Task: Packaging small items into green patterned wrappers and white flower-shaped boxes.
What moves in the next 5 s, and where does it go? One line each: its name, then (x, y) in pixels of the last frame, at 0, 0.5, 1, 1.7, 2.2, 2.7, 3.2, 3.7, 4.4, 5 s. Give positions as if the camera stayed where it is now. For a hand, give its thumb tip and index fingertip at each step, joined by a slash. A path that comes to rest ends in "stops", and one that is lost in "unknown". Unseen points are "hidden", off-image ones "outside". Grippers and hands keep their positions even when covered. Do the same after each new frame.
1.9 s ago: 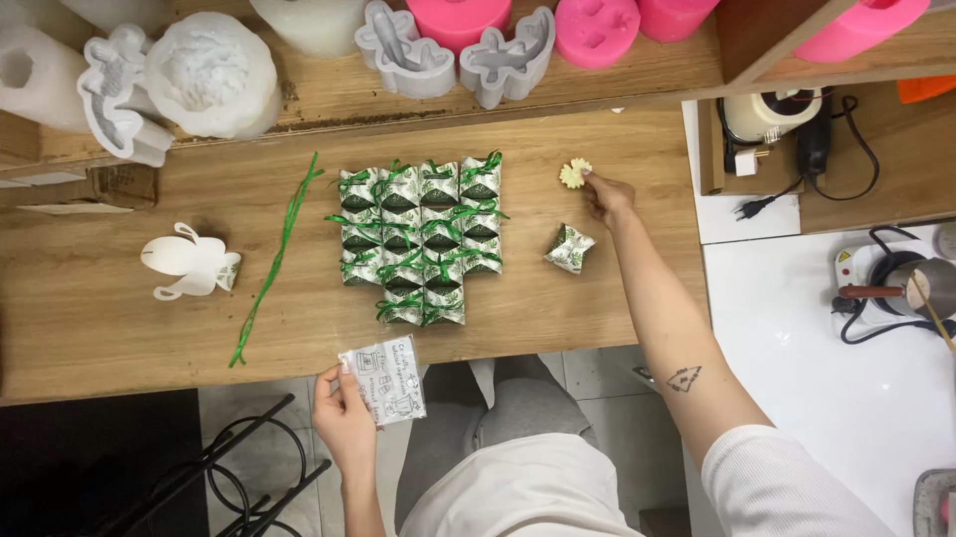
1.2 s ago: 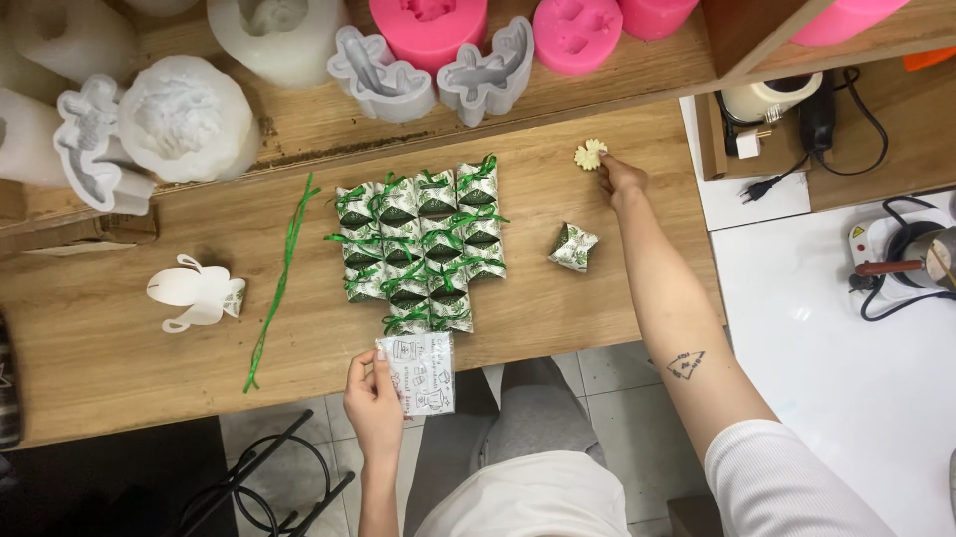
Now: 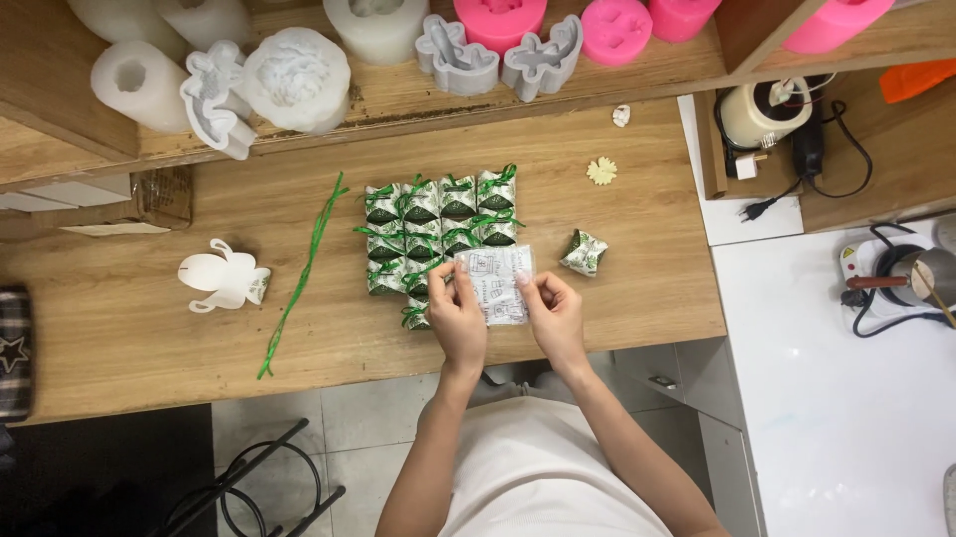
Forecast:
white printed wrapper: (496, 285) (502, 293) (347, 362) (337, 333) (343, 321) (343, 321) (343, 321) (338, 321) (209, 329) (209, 329)
petal-shaped gift box: (226, 276) (226, 276) (226, 276) (226, 276) (239, 275) (263, 195) (253, 207) stops
left hand: (461, 267)/(462, 268) (460, 291)/(458, 295) (303, 380)/(308, 381) (298, 338)/(297, 341) (228, 291)/(212, 304) (241, 220)/(240, 218) (299, 296)/(284, 286) (305, 333)/(301, 329) (233, 348)/(203, 339) (275, 362)/(269, 358)
right hand: (519, 280)/(515, 294) (518, 257)/(518, 281) (456, 294)/(452, 291) (417, 350)/(421, 357) (418, 359)/(428, 374) (459, 371)/(464, 381) (500, 373)/(509, 363) (497, 342)/(499, 336) (344, 296)/(346, 293) (281, 200)/(299, 192)

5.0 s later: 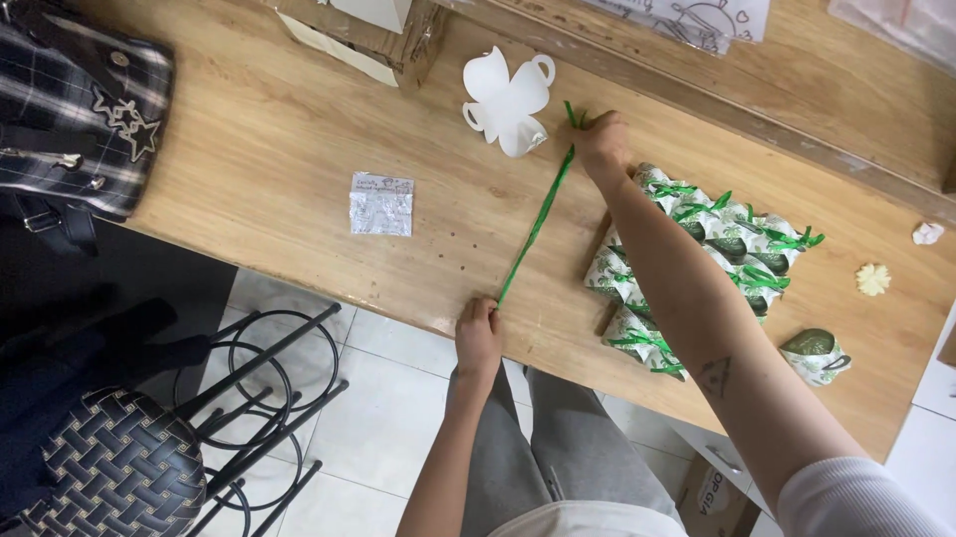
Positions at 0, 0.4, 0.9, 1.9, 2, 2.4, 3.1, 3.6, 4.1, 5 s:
green ribbon: (542, 212) (556, 217) (563, 259) stops
petal-shaped gift box: (814, 357) (814, 357) (842, 359) (803, 369) (799, 370) (800, 392) (809, 398) (848, 423) (883, 447) (947, 475)
left hand: (495, 312)/(492, 305) (518, 326)/(499, 303) (696, 371)/(697, 356) outside outside outside (821, 406)/(796, 396) (819, 403)/(804, 403) (829, 404)/(809, 400) (795, 435)/(780, 415)
right hand: (565, 129)/(590, 131) (616, 114)/(637, 98) (918, 409)/outside (914, 426)/(921, 421) (906, 428)/(910, 424) (883, 436)/(881, 427) (838, 423)/(837, 420) (860, 432)/(867, 413) (851, 449)/(846, 448) (866, 447)/(871, 437)

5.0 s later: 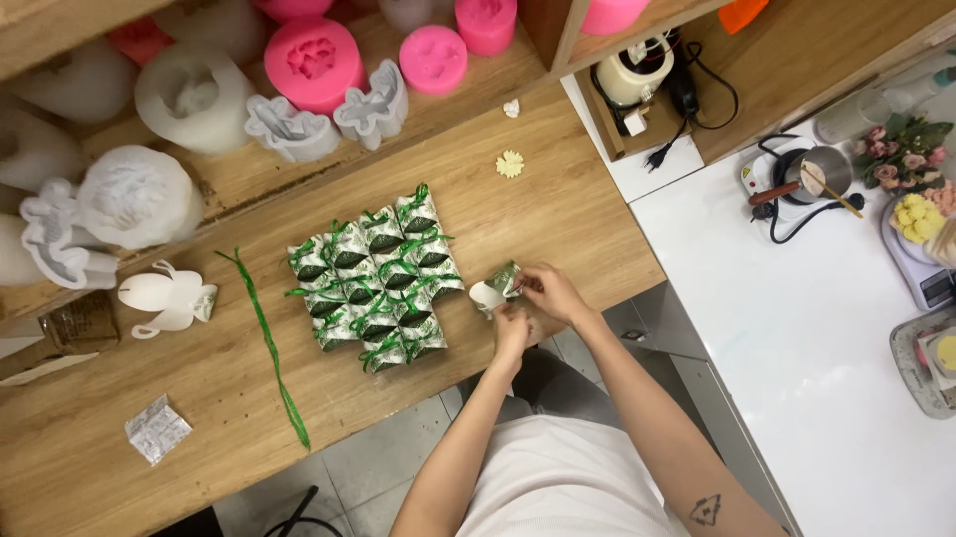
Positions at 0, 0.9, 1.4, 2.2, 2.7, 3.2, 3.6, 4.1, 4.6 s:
petal-shaped gift box: (497, 289) (586, 320) (556, 330) (496, 292) (485, 318) stops
white printed wrapper: hidden hidden hidden (510, 295) (503, 289) (505, 257) (498, 262) (496, 248) (514, 261)
left hand: (527, 313)/(517, 305) (496, 290)/(492, 293) (481, 292)/(485, 295) (518, 335)/(497, 262) (516, 315)/(489, 276) (526, 274)/(514, 242) (509, 273)/(483, 212) (510, 267)/(491, 231) (497, 261)/(465, 219)
right hand: (524, 292)/(517, 284) (510, 291)/(516, 287) (510, 287)/(520, 280) (554, 301)/(544, 283) (514, 290)/(522, 273) (511, 294)/(509, 242) (482, 288)/(496, 254) (472, 271)/(495, 220) (542, 248)/(543, 233)

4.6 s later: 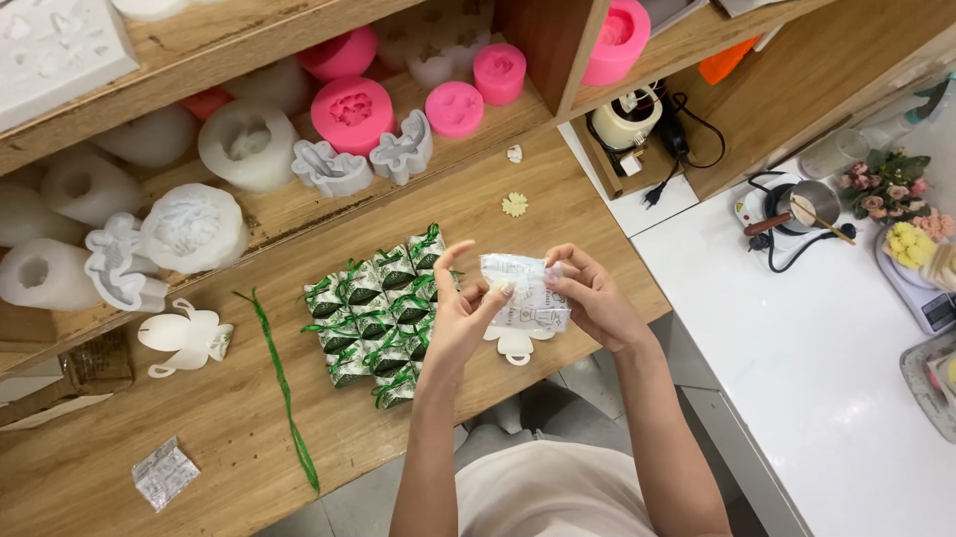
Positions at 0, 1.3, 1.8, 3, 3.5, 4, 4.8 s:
white printed wrapper: (524, 292) (514, 297) (508, 308) (506, 289) (520, 281) (519, 280) (512, 290)
small cream flower piece: hidden hidden hidden (485, 286) (493, 280) (500, 272) (495, 281)
left hand: (510, 293)/(478, 255) (511, 301)/(497, 260) (507, 308)/(499, 293) (490, 284)/(521, 262) (500, 275)/(493, 242) (491, 267)/(490, 234) (465, 280)/(475, 247)
right hand: (550, 279)/(550, 266) (526, 298)/(526, 287) (515, 314)/(519, 303) (528, 322)/(524, 301) (548, 306)/(562, 310) (538, 321)/(540, 323) (495, 310)/(502, 275)

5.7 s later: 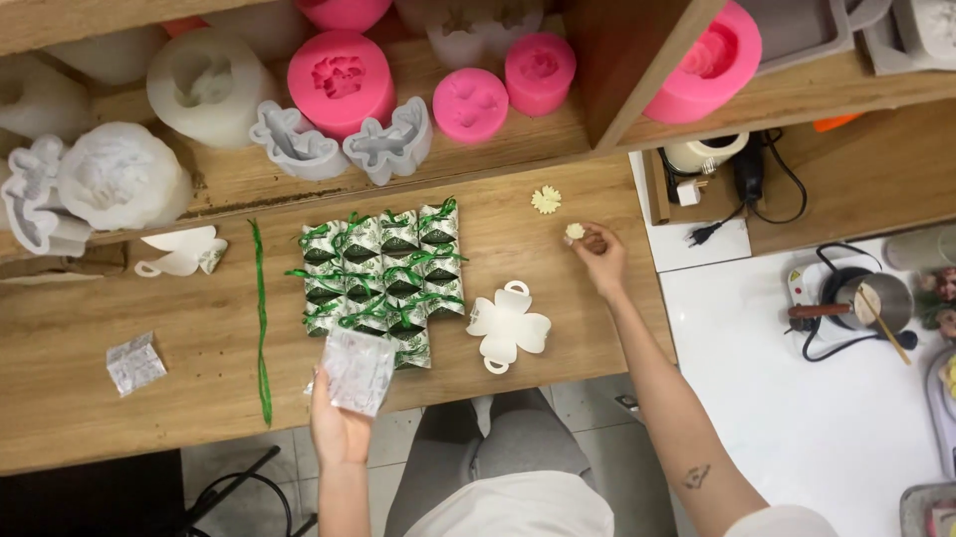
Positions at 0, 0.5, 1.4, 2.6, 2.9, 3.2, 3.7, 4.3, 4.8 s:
white printed wrapper: (357, 370) (364, 422) (377, 415) (409, 376) (445, 354) (447, 337) (417, 328) (385, 320) (377, 313)
small cream flower piece: (575, 231) (574, 190) (542, 222) (527, 194) stops
left hand: (319, 370)/(337, 346) (327, 431)/(342, 404) (340, 421)/(352, 396) (369, 369)/(383, 351) (424, 322)/(436, 308) (432, 315)/(427, 299) (403, 325)/(380, 294) (387, 334)/(381, 309) (395, 345)/(368, 317)
right hand: (567, 242)/(577, 224) (568, 201)/(579, 182) (540, 230)/(554, 215) (495, 255)/(484, 251) (455, 312)/(458, 313) (471, 288)/(470, 299) (446, 320)/(452, 297) (437, 338)/(452, 313) (434, 325)/(440, 301)

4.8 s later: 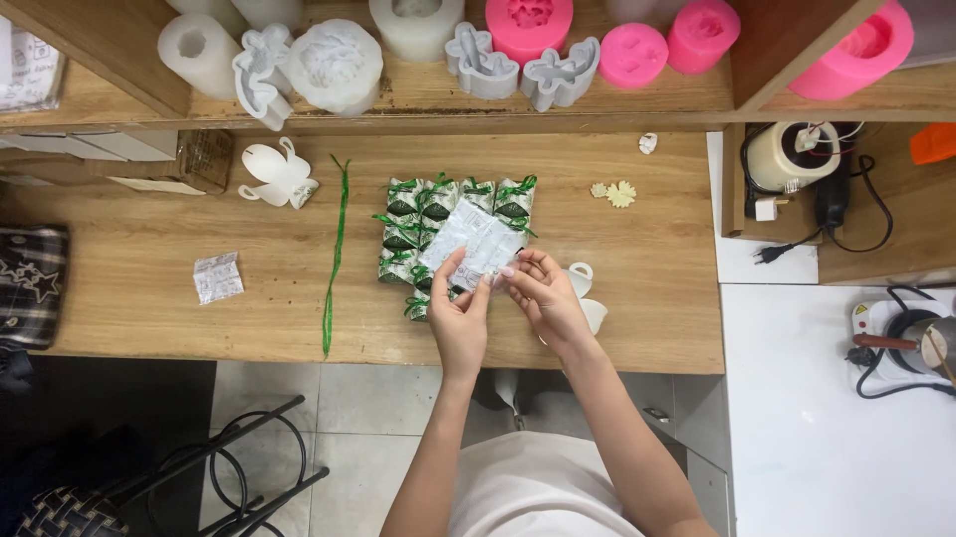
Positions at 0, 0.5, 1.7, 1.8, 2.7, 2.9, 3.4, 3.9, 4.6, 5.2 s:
petal-shaped gift box: (278, 173) (278, 173) (278, 173) (278, 173) (278, 173) (278, 173) (278, 173) (278, 173) (278, 173) (298, 169)
green ribbon: (338, 255) (338, 255) (338, 255) (338, 255) (338, 255) (338, 255) (338, 255) (338, 255) (335, 237) (300, 238)
petal-shaped gift box: (583, 304) (583, 304) (583, 304) (583, 304) (583, 304) (583, 304) (583, 304) (583, 304) (590, 252) (312, 166)
white printed wrapper: (474, 246) (477, 262) (201, 284) (185, 276) (185, 261) (190, 260) (199, 247) (211, 263) stops
left hand: (484, 279)/(462, 250) (490, 294)/(465, 266) (195, 293)/(181, 275) (175, 282)/(161, 266) (218, 250)/(186, 231) (219, 245)/(186, 230) (228, 228)/(198, 221) (261, 250)/(236, 237) (333, 284)/(313, 267) (286, 179)/(271, 160)
right hand: (516, 273)/(520, 256) (530, 263)/(536, 236) (280, 340)/(282, 320) (296, 346)/(299, 328) (351, 349)/(360, 334) (359, 356)/(368, 343) (416, 342)/(422, 329) (606, 311)/(648, 303) (635, 284)/(636, 271) (303, 173)/(311, 171)

